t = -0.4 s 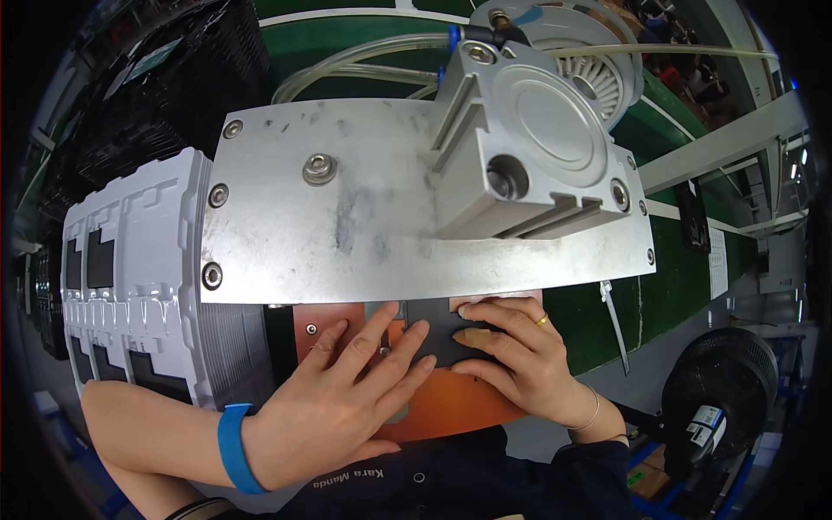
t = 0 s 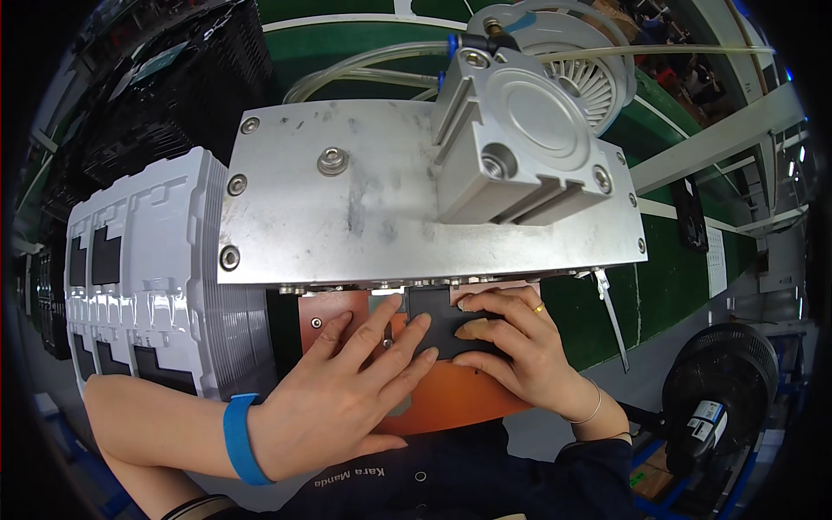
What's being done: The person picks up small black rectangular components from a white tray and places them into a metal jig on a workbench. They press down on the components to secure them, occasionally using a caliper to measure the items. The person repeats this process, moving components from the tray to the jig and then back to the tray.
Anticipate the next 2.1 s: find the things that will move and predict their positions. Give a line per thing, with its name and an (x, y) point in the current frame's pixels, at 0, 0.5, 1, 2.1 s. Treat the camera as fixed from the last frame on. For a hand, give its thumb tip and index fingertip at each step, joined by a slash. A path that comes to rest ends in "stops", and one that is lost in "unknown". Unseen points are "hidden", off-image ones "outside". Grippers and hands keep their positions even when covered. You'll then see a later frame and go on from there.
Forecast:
flat black rectangular component: (446, 324) (476, 323) (168, 230) (202, 200)
flat black rectangular component: (105, 257) (105, 257) hidden (108, 240)
left hand: (400, 444)/(424, 359) (421, 391)/(409, 359) (135, 250)/(141, 264) (131, 331)/(122, 337)
right hand: (460, 361)/(466, 333) (486, 354)/(499, 321) (424, 404)/(420, 355) (119, 245)/(122, 205)

